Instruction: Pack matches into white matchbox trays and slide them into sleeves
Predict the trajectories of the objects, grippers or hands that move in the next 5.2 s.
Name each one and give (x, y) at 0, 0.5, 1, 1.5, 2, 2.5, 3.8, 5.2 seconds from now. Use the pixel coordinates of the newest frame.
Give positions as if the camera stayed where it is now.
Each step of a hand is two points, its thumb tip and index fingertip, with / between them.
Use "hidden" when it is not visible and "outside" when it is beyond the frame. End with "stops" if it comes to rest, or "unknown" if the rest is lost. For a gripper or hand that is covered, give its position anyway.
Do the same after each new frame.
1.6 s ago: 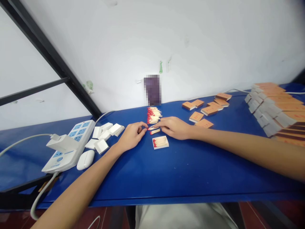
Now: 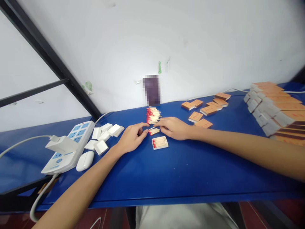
small bunch of red-tipped matches: (154, 131) (153, 131) (153, 131) (154, 132) (154, 132) (154, 132) (155, 131) (158, 140)
left hand: (148, 130)/(150, 127) (153, 135)/(151, 130) (152, 132)/(153, 131) (151, 133)/(152, 133) (151, 134)/(152, 133) (152, 133)/(153, 134) (153, 133)/(154, 134) (156, 141)/(158, 142)
right hand: (161, 128)/(154, 128) (159, 131)/(154, 129) (157, 131)/(154, 131) (158, 132)/(156, 133) (157, 134)/(157, 133) (158, 133)/(159, 134) (157, 132)/(160, 133) (161, 142)/(171, 144)

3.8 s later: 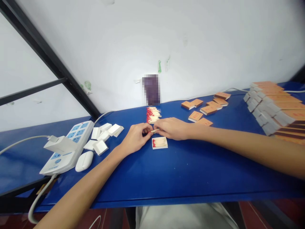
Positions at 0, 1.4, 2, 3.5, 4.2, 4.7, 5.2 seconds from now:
small bunch of red-tipped matches: (154, 131) (158, 139) (156, 141) (159, 140) (160, 140) hidden hidden
left hand: (153, 132)/(154, 134) (156, 140)/(158, 142) (153, 145)/(156, 138) (156, 145)/(159, 146) (151, 136)/(154, 131) (146, 131)/(146, 123) (146, 132)/(148, 127)
right hand: (157, 131)/(160, 133) (161, 141)/(171, 143) (163, 142)/(167, 146) (164, 142)/(166, 144) (160, 124)/(158, 126) (159, 127)/(152, 120) (159, 127)/(152, 123)

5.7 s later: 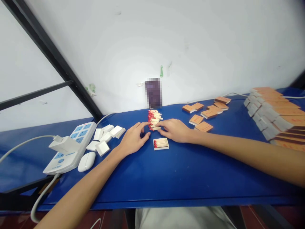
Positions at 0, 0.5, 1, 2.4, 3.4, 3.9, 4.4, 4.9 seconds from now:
left hand: (149, 133)/(151, 124) (155, 133)/(155, 129) (154, 133)/(155, 132) (152, 135)/(153, 130) (151, 137)/(152, 132) (147, 136)/(149, 133) (145, 135)/(146, 135) (151, 134)/(154, 131)

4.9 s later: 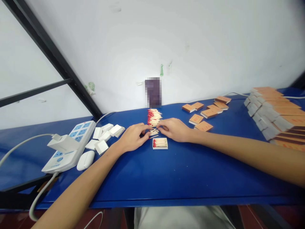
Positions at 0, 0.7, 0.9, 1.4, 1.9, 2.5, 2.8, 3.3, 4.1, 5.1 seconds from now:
left hand: (150, 133)/(153, 130) (153, 136)/(156, 132) (153, 136)/(156, 131) (152, 134)/(156, 130) (146, 133)/(149, 132) (145, 137)/(143, 139) (145, 137)/(144, 139) (146, 136)/(144, 139) (149, 136)/(144, 138) (149, 133)/(146, 136)
right hand: (161, 129)/(158, 130) (160, 132)/(158, 133) (159, 132)/(158, 134) (159, 132)/(157, 133) (160, 130)/(160, 132) (161, 132)/(157, 133) (161, 132)/(158, 134) (160, 136)/(158, 137) stops

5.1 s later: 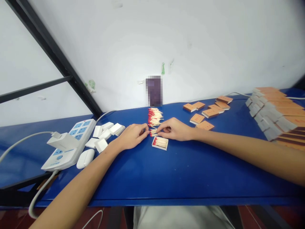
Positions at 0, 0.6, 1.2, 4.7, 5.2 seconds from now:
small bunch of red-tipped matches: (154, 133) (154, 133) (154, 133) (160, 142) (160, 143)
right hand: (160, 135)/(157, 135) (160, 134)/(155, 134) (159, 135)/(155, 135) (165, 145)/(167, 145) (163, 142)/(165, 145)

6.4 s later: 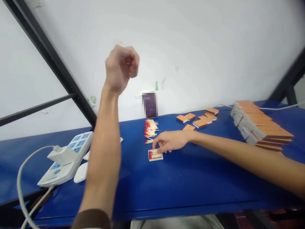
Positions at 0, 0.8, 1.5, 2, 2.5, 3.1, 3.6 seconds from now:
right hand: (157, 153)/(155, 152) (155, 158)/(152, 150) (163, 163)/(158, 150) (163, 163)/(154, 153) (163, 161)/(155, 154) (165, 158)/(155, 154) (167, 150)/(163, 147)

